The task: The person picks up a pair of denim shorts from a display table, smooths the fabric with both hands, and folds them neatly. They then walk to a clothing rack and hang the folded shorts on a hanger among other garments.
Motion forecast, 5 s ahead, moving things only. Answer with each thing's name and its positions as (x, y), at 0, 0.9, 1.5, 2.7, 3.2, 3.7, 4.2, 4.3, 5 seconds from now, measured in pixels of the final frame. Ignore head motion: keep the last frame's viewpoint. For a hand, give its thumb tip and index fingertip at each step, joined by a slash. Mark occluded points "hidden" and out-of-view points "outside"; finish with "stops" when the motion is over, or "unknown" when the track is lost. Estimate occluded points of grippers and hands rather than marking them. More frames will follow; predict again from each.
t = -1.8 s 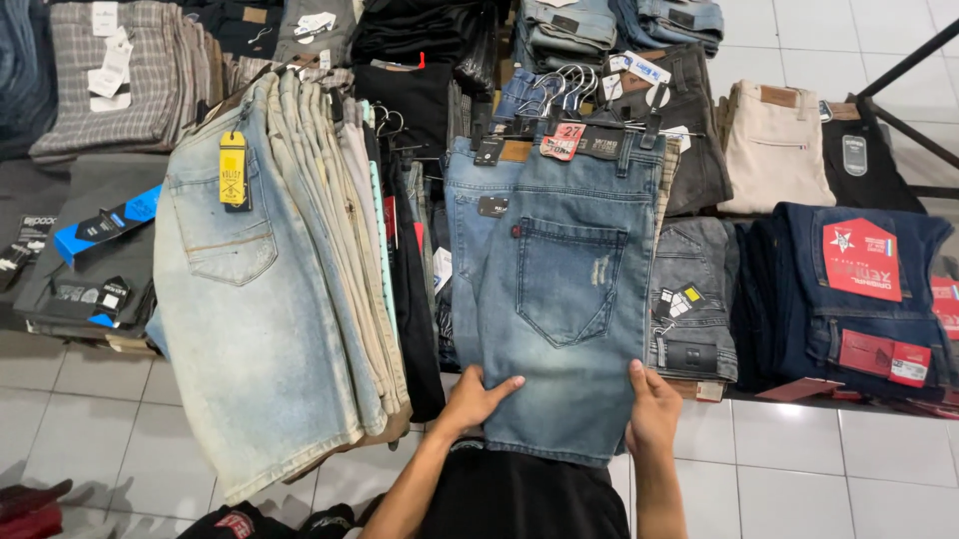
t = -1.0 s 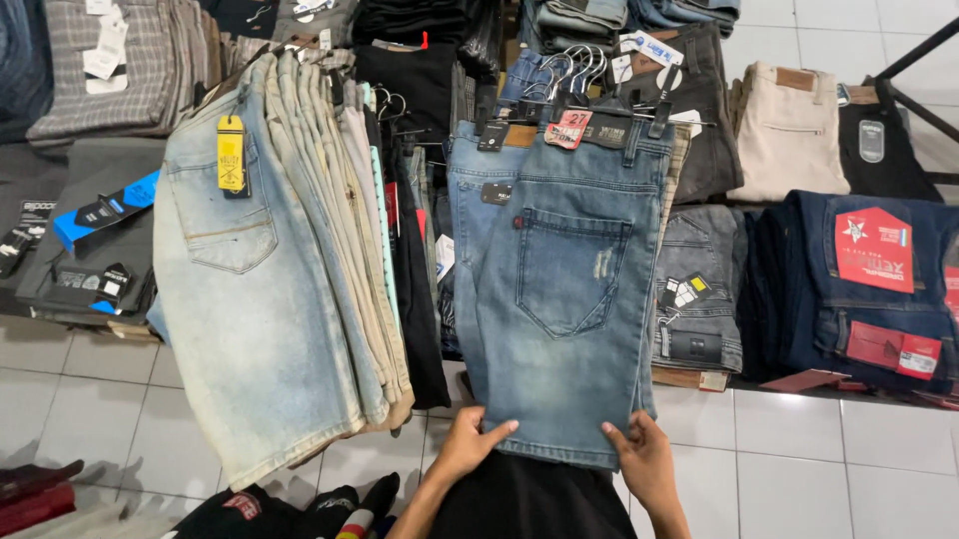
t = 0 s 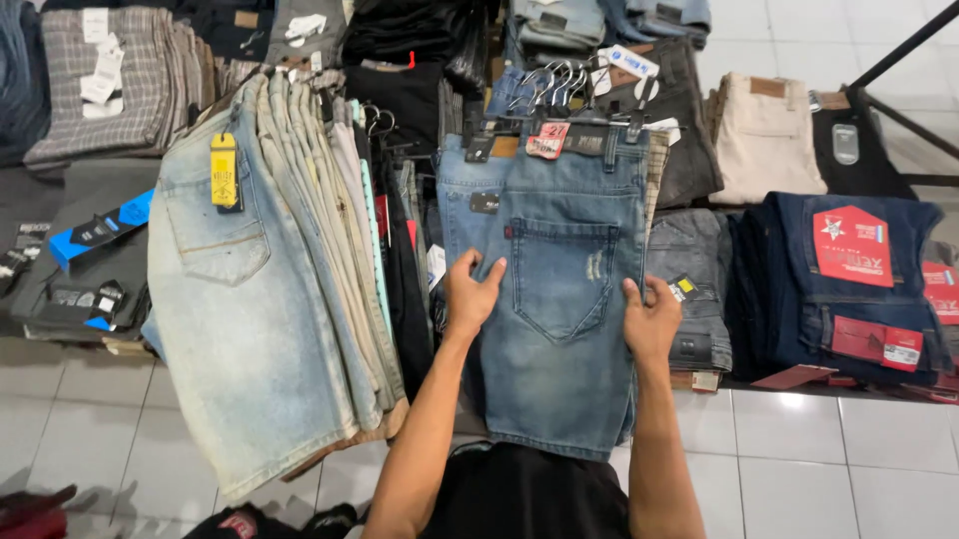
left hand: (503, 261)/(488, 271) (542, 204)/(518, 201) (542, 221)/(521, 228) (504, 265)/(490, 282) (492, 255)/(479, 276) (519, 284)/(487, 272) (521, 350)/(496, 340) (512, 356)/(489, 352) (553, 427)/(556, 380)
right hand: (626, 284)/(638, 279) (635, 203)/(658, 194) (654, 188)/(653, 194) (635, 299)/(653, 312) (637, 299)/(640, 319) (627, 333)/(640, 358) (628, 369)/(651, 372) (629, 367)/(650, 370) (561, 413)/(561, 365)

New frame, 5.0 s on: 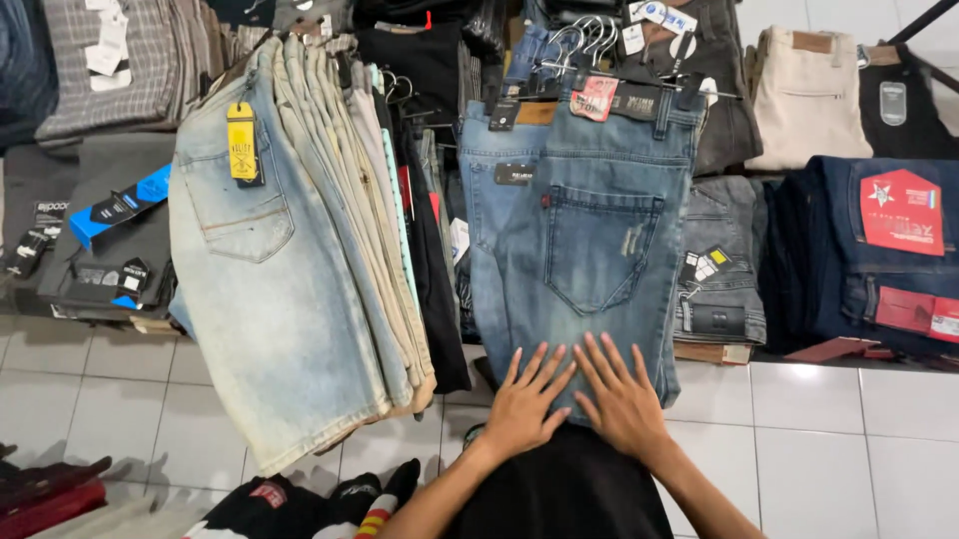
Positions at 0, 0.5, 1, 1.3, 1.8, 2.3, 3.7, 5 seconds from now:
dark faded denim shorts with red tag on clip hanger: (596, 258) (578, 259) (590, 258) (585, 263) (586, 273) (672, 329) outside outside
left hand: (569, 409)/(574, 361) (521, 316)/(491, 301) (530, 343)/(520, 348) (521, 370)/(518, 365) (512, 404)/(519, 391) (522, 419)/(537, 395) outside unknown
right hand: (577, 395)/(579, 346) (632, 303)/(655, 302) (651, 272)/(687, 265) (628, 118)/(657, 78) (649, 86)/(677, 91) (911, 187)/outside unknown

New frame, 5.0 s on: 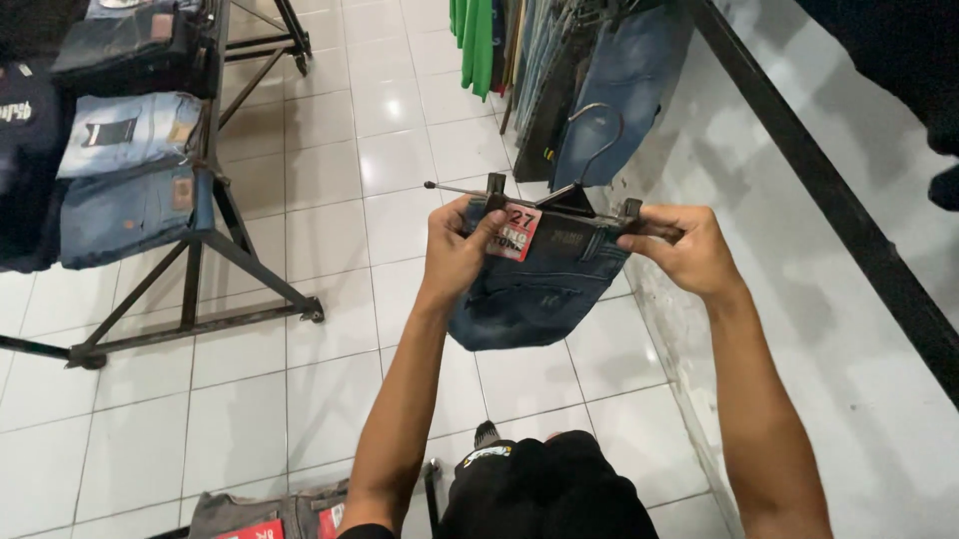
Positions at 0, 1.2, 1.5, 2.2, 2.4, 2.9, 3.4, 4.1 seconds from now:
dark faded denim shorts with red tag on clip hanger: (539, 280) (562, 151) (585, 149) (589, 111) (589, 100) (587, 109) (588, 102) (568, 97)
left hand: (514, 213)/(511, 211) (577, 80)/(588, 74) (586, 77)/(602, 58) (569, 75)/(587, 40) (567, 62)/(580, 32) (560, 104)/(578, 68) (540, 180)/(554, 160) (493, 236)/(496, 250)
right hand: (620, 246)/(619, 215) (602, 112)/(615, 117) (589, 100)/(594, 78) (619, 59)/(639, 45) (616, 50)/(636, 42) (617, 57)/(632, 44) (568, 57)/(588, 53) (534, 225)/(522, 238)

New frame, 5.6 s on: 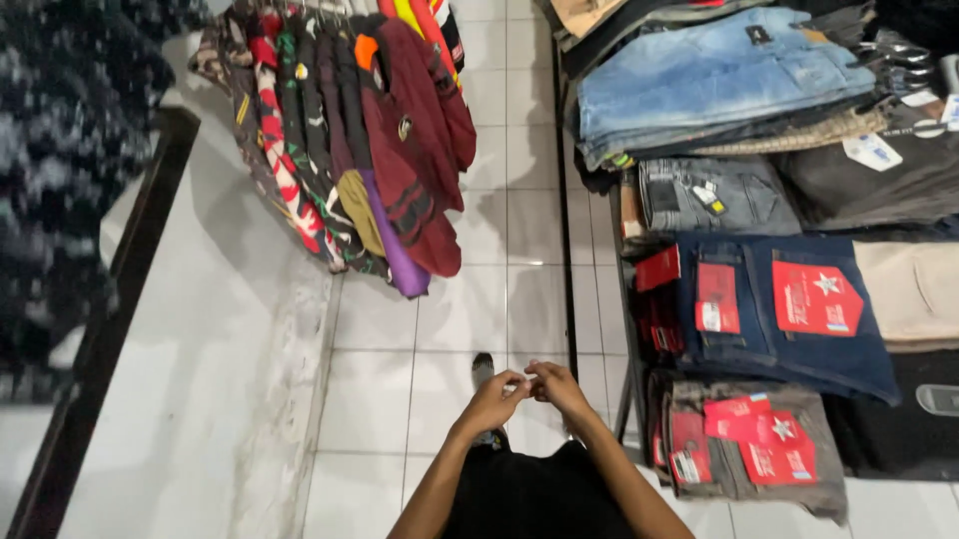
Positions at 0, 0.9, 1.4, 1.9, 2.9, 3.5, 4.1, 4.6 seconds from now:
light blue denim shorts with black tag on clip hanger: (712, 82) (712, 82) (712, 82) (684, 89) (699, 76) (712, 69) stops
left hand: (528, 386)/(526, 384) (568, 169)/(573, 176) (624, 121)/(629, 114) (658, 120)/(654, 112) (704, 83)/(696, 86) (627, 105)/(618, 122) (612, 114)/(598, 109) (604, 110)/(590, 112)
right hand: (534, 364)/(526, 371) (614, 202)/(604, 205) (671, 168)/(686, 177) (685, 159)/(685, 171) (784, 179)/(785, 180) (668, 158)/(665, 168) (661, 154)/(653, 166) (685, 157)/(679, 167)

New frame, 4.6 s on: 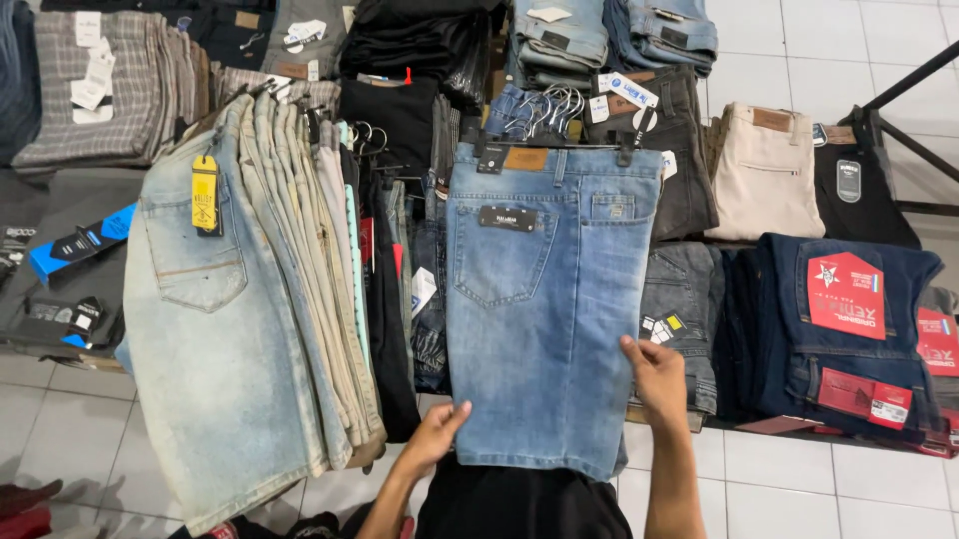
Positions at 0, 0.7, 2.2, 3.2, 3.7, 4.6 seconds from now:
light blue denim shorts with black tag on clip hanger: (545, 302) (551, 300) (555, 304) (552, 314) (543, 327) (532, 347)
left hand: (467, 407)/(466, 429) (481, 399)/(477, 431) (466, 219)/(458, 230) (472, 261)/(471, 269) (474, 323)/(462, 344) (470, 425)/(464, 430)
right hand: (624, 342)/(621, 344) (638, 219)/(640, 227) (634, 205)/(634, 230) (624, 259)/(633, 267) (631, 319)/(624, 332) (591, 414)/(593, 410)

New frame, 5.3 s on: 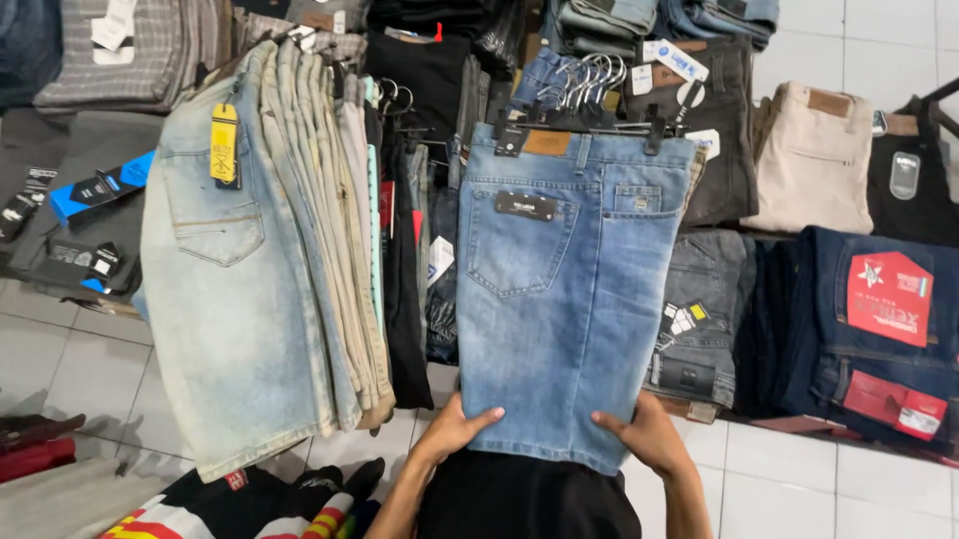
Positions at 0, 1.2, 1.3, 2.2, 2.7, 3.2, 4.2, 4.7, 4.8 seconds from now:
light blue denim shorts with black tag on clip hanger: (560, 295) (579, 237) (580, 232) (586, 225) (588, 231) (594, 227) (583, 243) stops
left hand: (499, 414)/(485, 395) (501, 203)/(493, 206) (499, 188)/(492, 190) (509, 88)/(502, 90) (504, 101)/(480, 97) (500, 156)/(504, 170) (487, 183)/(490, 197) (505, 281)/(499, 306) (510, 284)/(504, 307)
right hand: (597, 421)/(609, 401) (670, 188)/(672, 197) (672, 179)/(680, 187) (687, 83)/(698, 101) (700, 100)/(712, 111) (701, 178)/(694, 208) (685, 200)/(685, 232) (679, 270)/(671, 284) (681, 267)/(672, 281)

